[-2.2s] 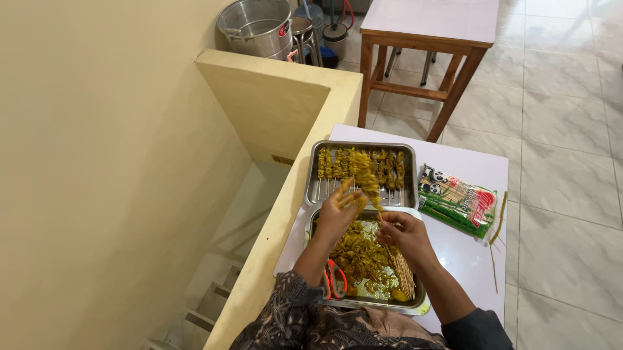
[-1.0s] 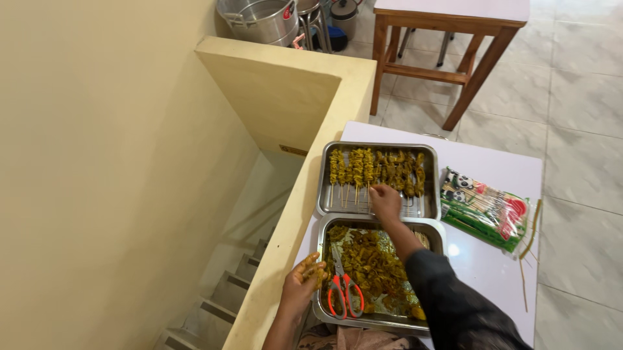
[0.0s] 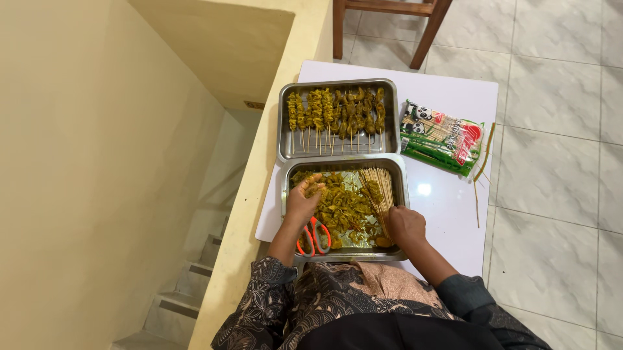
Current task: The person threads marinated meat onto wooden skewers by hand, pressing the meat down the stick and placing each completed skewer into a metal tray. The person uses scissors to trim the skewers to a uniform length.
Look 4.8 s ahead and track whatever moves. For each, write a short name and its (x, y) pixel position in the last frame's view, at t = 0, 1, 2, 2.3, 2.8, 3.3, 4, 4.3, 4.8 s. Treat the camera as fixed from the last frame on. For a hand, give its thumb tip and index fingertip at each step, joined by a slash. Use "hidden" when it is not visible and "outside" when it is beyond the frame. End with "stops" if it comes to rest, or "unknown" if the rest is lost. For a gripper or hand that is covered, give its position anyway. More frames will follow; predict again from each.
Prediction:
thin wooden skewer: hidden (383, 191) (397, 219) (396, 212) (374, 208) (384, 211) (391, 215) (387, 215) (378, 210)
left hand: (322, 191)/(320, 176) (338, 196)/(338, 186) (337, 183)/(340, 176) (334, 183)/(340, 174) (333, 187)/(334, 169) (337, 187)/(342, 176) (338, 190)/(342, 187) (334, 191)/(341, 187) (327, 189)/(333, 185)
right hand: (390, 216)/(395, 221) (387, 200)/(392, 201) (398, 218)/(395, 212) (389, 214)/(389, 209) (376, 213)/(373, 208) (378, 212)/(377, 206) (385, 216)/(385, 211) (379, 214)/(378, 208) (369, 209)/(369, 206)

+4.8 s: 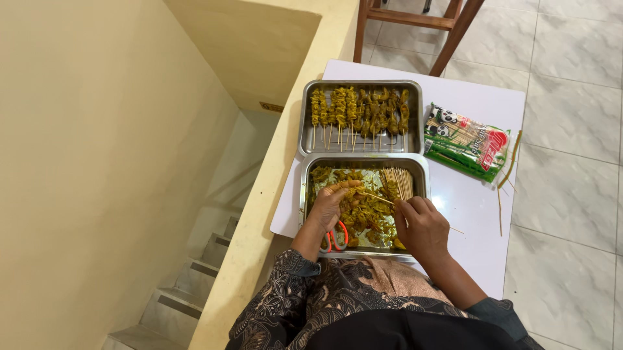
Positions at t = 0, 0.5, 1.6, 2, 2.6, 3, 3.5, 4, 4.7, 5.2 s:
yellow marinated meat piece: (356, 190) (358, 191) (360, 196) (364, 200) (363, 193) (366, 196) (364, 195) stops
left hand: (350, 187)/(357, 183) (353, 191)/(360, 185) (359, 196)/(365, 190) (366, 200)/(368, 194) (355, 197)/(363, 188) (361, 200)/(367, 196) (365, 200)/(368, 191) (360, 196)/(363, 181) (354, 201)/(361, 182) (363, 189)/(355, 163)
right hand: (397, 207)/(397, 204) (399, 206)/(399, 203) (394, 209)/(393, 206) (390, 212)/(385, 210) (397, 207)/(394, 202) (397, 209)/(394, 204) (399, 207)/(397, 203) (403, 205)/(401, 202) (401, 204)/(400, 202) (396, 204)/(394, 199)

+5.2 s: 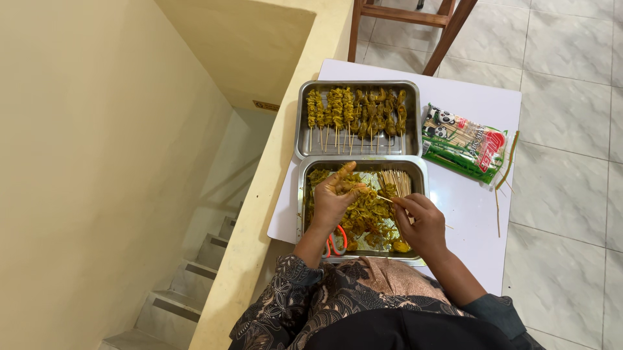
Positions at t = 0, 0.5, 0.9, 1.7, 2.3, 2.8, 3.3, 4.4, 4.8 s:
thin wooden skewer: (402, 205) (392, 198) (384, 189) (419, 202) (412, 205) (411, 208) (414, 209) (409, 212) (409, 212)
yellow marinated meat piece: (365, 192) (370, 187) (374, 181) (410, 194) (403, 199) (405, 203) (407, 204) (402, 208) (403, 209)
left hand: (363, 190)/(354, 164) (367, 186)/(351, 156) (372, 180)/(358, 150) (350, 185)/(354, 179) (337, 189)/(338, 178) (353, 189)/(354, 195) (352, 185)/(356, 188) (348, 191)/(354, 179) (342, 188)/(345, 177)
right hand: (396, 205)/(394, 200) (385, 202)/(385, 193) (394, 202)/(392, 198) (428, 213)/(426, 207) (424, 216)/(423, 209) (425, 218)/(424, 213) (428, 221)/(427, 215) stops

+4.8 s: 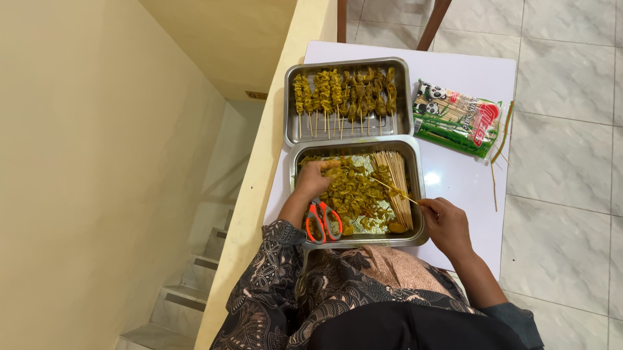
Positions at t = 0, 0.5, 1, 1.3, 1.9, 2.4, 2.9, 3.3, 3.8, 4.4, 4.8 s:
left hand: (336, 176)/(338, 164) (345, 180)/(350, 179) (359, 187)/(356, 183) (359, 187)/(360, 184) (362, 189)/(363, 190) (368, 185)/(369, 181) (358, 186)/(366, 172) (362, 182)/(366, 173) (358, 186)/(369, 176) (365, 179)/(372, 169) (353, 177)/(357, 162)

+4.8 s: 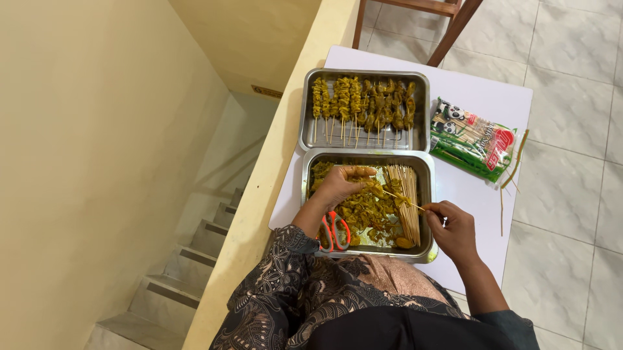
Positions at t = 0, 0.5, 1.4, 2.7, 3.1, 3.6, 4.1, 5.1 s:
yellow marinated meat piece: (402, 200) (400, 196) (406, 202) (404, 198) (410, 198) (417, 198) stops
yellow marinated meat strip: (373, 187) (372, 186) (377, 192) (381, 185) (379, 181) (382, 180) (386, 183) (388, 184)
left hand: (366, 184)/(372, 170) (376, 191)/(378, 173) (365, 187)/(371, 183) (362, 177)/(373, 173) (366, 174)/(371, 161) (367, 174)/(372, 162) (369, 178)/(378, 170) (374, 182)/(383, 172)
right hand: (428, 212)/(425, 207) (425, 208)/(422, 203) (434, 211)/(430, 206) (428, 209)/(425, 203) (435, 211)/(433, 203) (441, 212)/(438, 203) stops

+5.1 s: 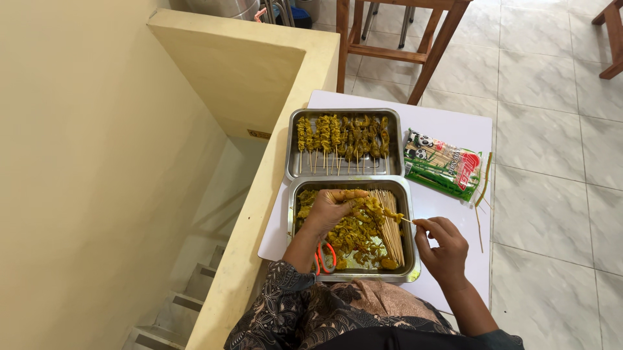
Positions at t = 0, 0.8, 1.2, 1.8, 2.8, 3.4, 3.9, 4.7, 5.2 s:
thin wooden skewer: (396, 216) (394, 202) (414, 207) (423, 213) (403, 222) (395, 222) (397, 223) (397, 219) (402, 218)
yellow marinated meat piece: (396, 216) (392, 200) (412, 205) (419, 211) (403, 222) (396, 222) (397, 223) (397, 219) (403, 218)
yellow marinated meat strip: (370, 204) (380, 193) (404, 200) (413, 204) (396, 215) (388, 216) (388, 216) (390, 212) (395, 212)
yellow marinated meat piece: hidden hidden hidden (362, 216) (359, 201) (357, 199) (364, 203) (371, 200) (368, 200)
left hand: (357, 203)/(365, 194) (366, 192)/(365, 177) (358, 224)/(358, 220) (359, 219)/(360, 220) (355, 198)/(358, 197) (359, 203)/(355, 182) (371, 206)/(366, 187) (368, 197)/(373, 189) (364, 196)/(364, 181)
right hand: (418, 226)/(416, 221) (409, 215)/(408, 209) (429, 222)/(429, 214) (439, 228)/(437, 220) (421, 236)/(419, 229) (413, 235)/(412, 229) (413, 236)/(413, 231) (414, 232)/(411, 227) (424, 232)/(422, 226)

